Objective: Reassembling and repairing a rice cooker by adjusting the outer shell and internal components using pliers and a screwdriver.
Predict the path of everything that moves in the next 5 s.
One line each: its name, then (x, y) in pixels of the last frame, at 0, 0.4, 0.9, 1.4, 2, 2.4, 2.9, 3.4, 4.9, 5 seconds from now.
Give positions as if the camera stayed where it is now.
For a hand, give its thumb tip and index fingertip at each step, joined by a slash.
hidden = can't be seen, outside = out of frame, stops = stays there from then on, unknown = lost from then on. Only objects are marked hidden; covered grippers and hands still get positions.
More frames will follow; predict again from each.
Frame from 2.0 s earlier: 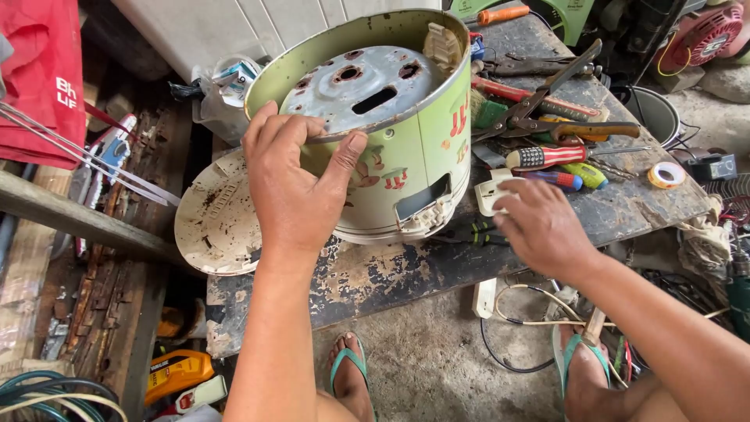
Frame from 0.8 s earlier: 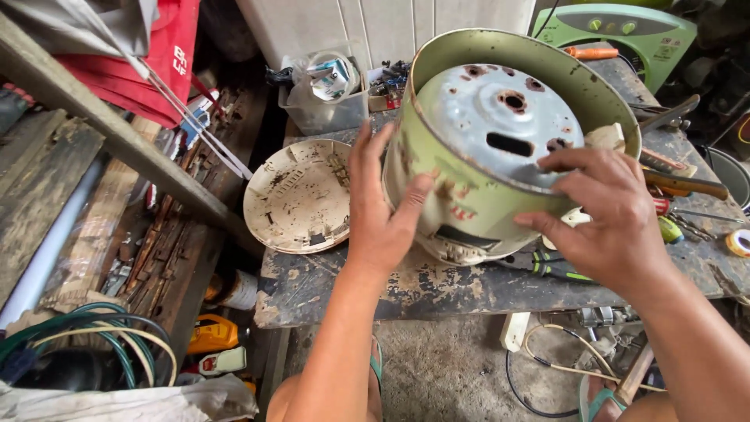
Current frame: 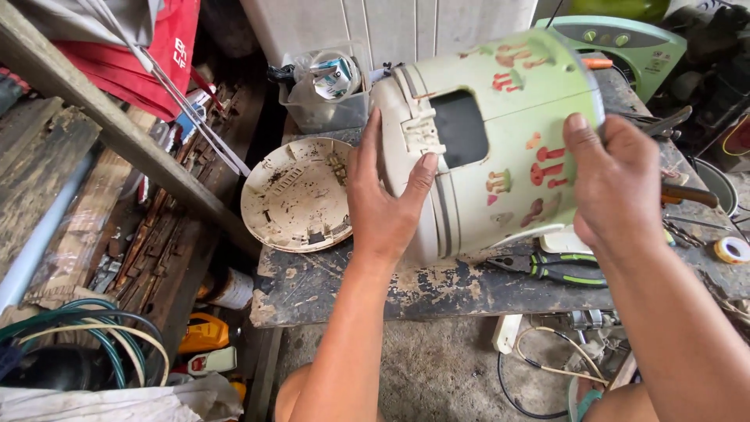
green and white rice cooker with mushroom print: (486, 147) (494, 160) (488, 165) (486, 164) (494, 162) (481, 153) (484, 157) (404, 157) (484, 154) (481, 156)
clear plastic cup of screws: hidden hidden hidden hidden hidden hidden hidden (516, 95) (641, 272) (653, 275)
left hand: (432, 159)/(373, 109) (443, 191)/(389, 127) (391, 180)/(374, 143) (394, 173)/(372, 134) (394, 175)/(380, 136) (419, 160)/(370, 122) (443, 169)/(376, 123) (327, 184)/(309, 145) (443, 156)/(381, 115) (441, 154)/(380, 114)
right hand: (574, 115)/(563, 131) (599, 130)/(575, 153) (609, 133)/(593, 167) (599, 142)/(570, 162) (599, 162)/(568, 164) (577, 138)/(564, 162) (545, 229)/(566, 193) (598, 238)/(592, 226) (675, 257)/(668, 273) (690, 260)/(681, 270)

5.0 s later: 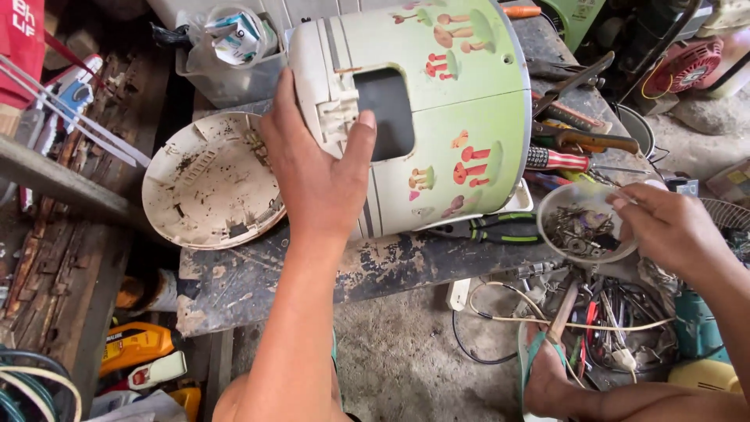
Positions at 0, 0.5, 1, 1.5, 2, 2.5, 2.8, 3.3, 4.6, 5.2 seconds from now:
green and white rice cooker with mushroom print: (410, 115) (415, 123) (414, 134) (420, 141) (428, 131) (429, 118) (432, 120) (426, 103) (408, 91) (420, 92)
clear plastic cup of screws: (587, 223) (577, 201) (592, 201) stops
small white plastic condensation collector: (519, 198) (519, 198) (519, 198) (519, 198) (519, 198) (519, 198) (519, 198) (519, 198) (519, 198) (506, 180)
left hand: (365, 116)/(286, 70) (372, 123)/(289, 80) (376, 133)/(292, 77) (379, 170)/(300, 92) (391, 176)/(308, 99) (395, 176)/(294, 100) (396, 174)/(298, 103) (393, 184)/(307, 102) (372, 148)/(309, 76) (384, 145)/(309, 73)
right hand: (618, 204)/(611, 214) (605, 186)/(600, 204) (605, 176)/(615, 154) (560, 90)/(556, 139) (555, 83)/(538, 121) (598, 161)/(592, 154) (606, 184)/(599, 168) (591, 195)/(582, 191) (558, 186)/(553, 171) (517, 185)/(518, 183)

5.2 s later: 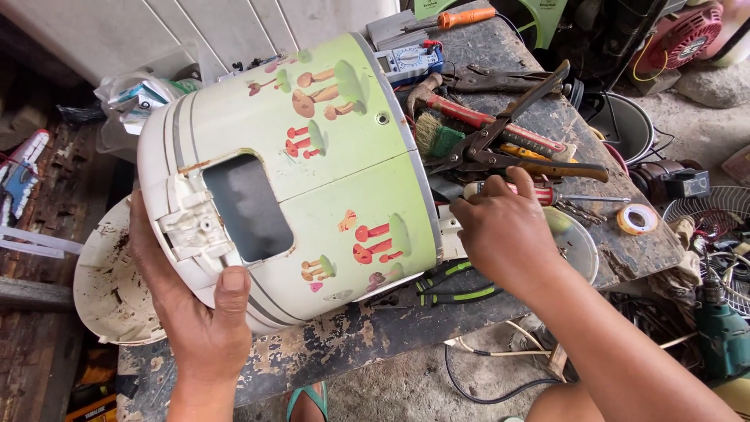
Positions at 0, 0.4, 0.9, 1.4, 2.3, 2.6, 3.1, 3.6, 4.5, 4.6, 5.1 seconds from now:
green and white rice cooker with mushroom print: (289, 188) (288, 190) (287, 184) (277, 178) (265, 177) (268, 176) (266, 174) (264, 177) (265, 176) (265, 177) (278, 179)
clear plastic cup of screws: (562, 249) (562, 249) (562, 249) (562, 249) (532, 237) (534, 254) (538, 257) (534, 259) (528, 256) (529, 257) (534, 260)
left hand: (233, 275)/(137, 199) (233, 276)/(137, 204) (234, 277)/(139, 203) (217, 261)/(141, 189) (194, 252)/(146, 206) (197, 253)/(148, 208) (192, 249)/(150, 210) (192, 251)/(158, 206) (194, 255)/(145, 208) (194, 257)/(126, 214) (213, 255)/(139, 182)
right hand: (470, 233)/(471, 231) (445, 208)/(452, 212) (506, 196)/(500, 182) (595, 214)/(593, 208) (584, 229)/(573, 211) (594, 260)/(572, 245) (575, 242)/(575, 249) (589, 254)/(590, 272) (582, 257)/(576, 270) (589, 264)/(579, 276) (589, 263)/(582, 275)

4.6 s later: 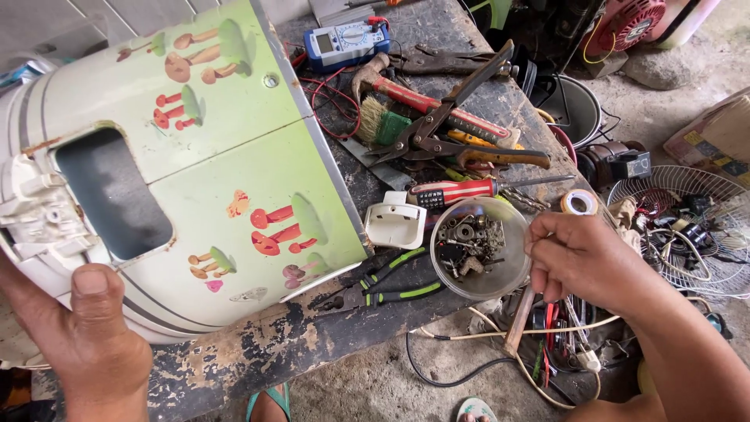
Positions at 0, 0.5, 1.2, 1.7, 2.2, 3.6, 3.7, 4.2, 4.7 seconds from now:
blue and red screwdriver: (441, 218) (441, 218) (441, 218) (441, 218) (441, 218) (441, 218) (441, 218) (444, 222) (535, 183)
left hand: (87, 274)/outside (87, 277)/outside (96, 274)/outside (94, 276)/outside (89, 274)/outside (95, 265)/outside (97, 262)/outside (94, 267)/outside (94, 270)/outside
right hand: (539, 252)/(529, 265) (539, 250)/(533, 262) (528, 191)/(524, 188) (518, 202)/(508, 178) (511, 201)/(512, 183) (491, 214)/(473, 197) (495, 212)/(478, 196) (485, 230)/(474, 203) (575, 167)/(578, 161)

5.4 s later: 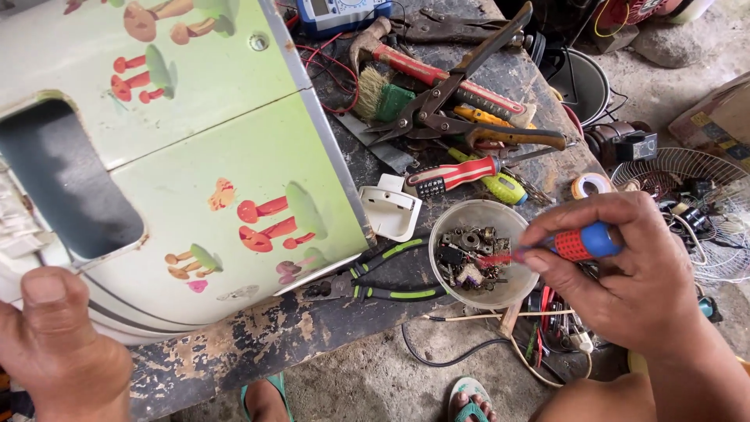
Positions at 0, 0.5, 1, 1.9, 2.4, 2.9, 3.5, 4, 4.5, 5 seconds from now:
blue and red screwdriver: (560, 247) (551, 255) (549, 256) (545, 248) (528, 256) (531, 251) (542, 240) (539, 239) (561, 223) (567, 222)
left hand: (45, 281)/(81, 307) (46, 282)/(84, 313) (47, 281)/(70, 294) (45, 273)/outside (46, 277)/outside (49, 276)/outside (53, 282)/(18, 233) (50, 278)/(50, 259) (53, 279)/(50, 257) (52, 277)/(50, 264)
right hand: (526, 261)/(569, 223) (521, 265)/(554, 250) (526, 261)/(555, 249) (521, 247)/(545, 237) (500, 260)/(528, 251) (508, 251)/(535, 248) (522, 247)/(558, 240) (522, 241)/(553, 236) (546, 220)/(587, 212) (552, 221)/(596, 207)

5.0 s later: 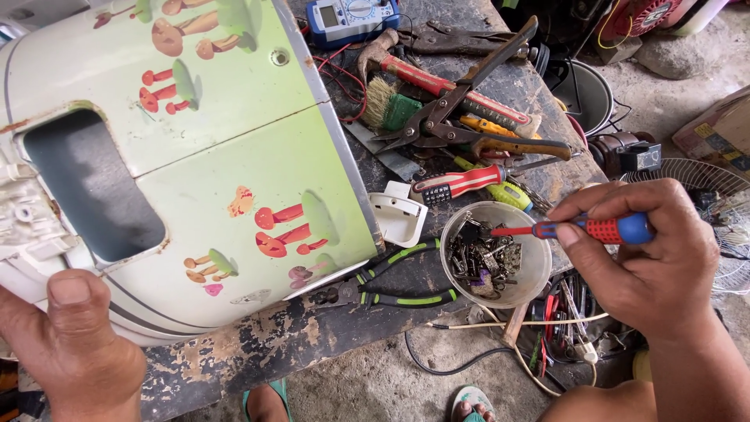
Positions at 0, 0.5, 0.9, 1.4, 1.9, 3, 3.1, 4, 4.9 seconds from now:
blue and red screwdriver: (577, 230) (588, 219) (610, 236) (591, 251) (560, 269) (547, 254) (542, 247) (559, 238) (594, 220)
left hand: (69, 278)/(66, 265) (70, 278)/(33, 238) (63, 277)/(12, 220) (64, 283)/(89, 299) (63, 283)/(87, 297) (63, 283)/(88, 301) (66, 278)/(64, 245) (63, 284)/(86, 302) (66, 277)/(33, 220)
right hand: (559, 230)/(602, 216) (572, 212)/(620, 204) (590, 231)/(640, 219) (569, 251)/(607, 240) (534, 270)/(567, 266) (526, 254)/(552, 243) (528, 244)/(556, 235) (544, 233)/(579, 223) (579, 208)/(617, 201)

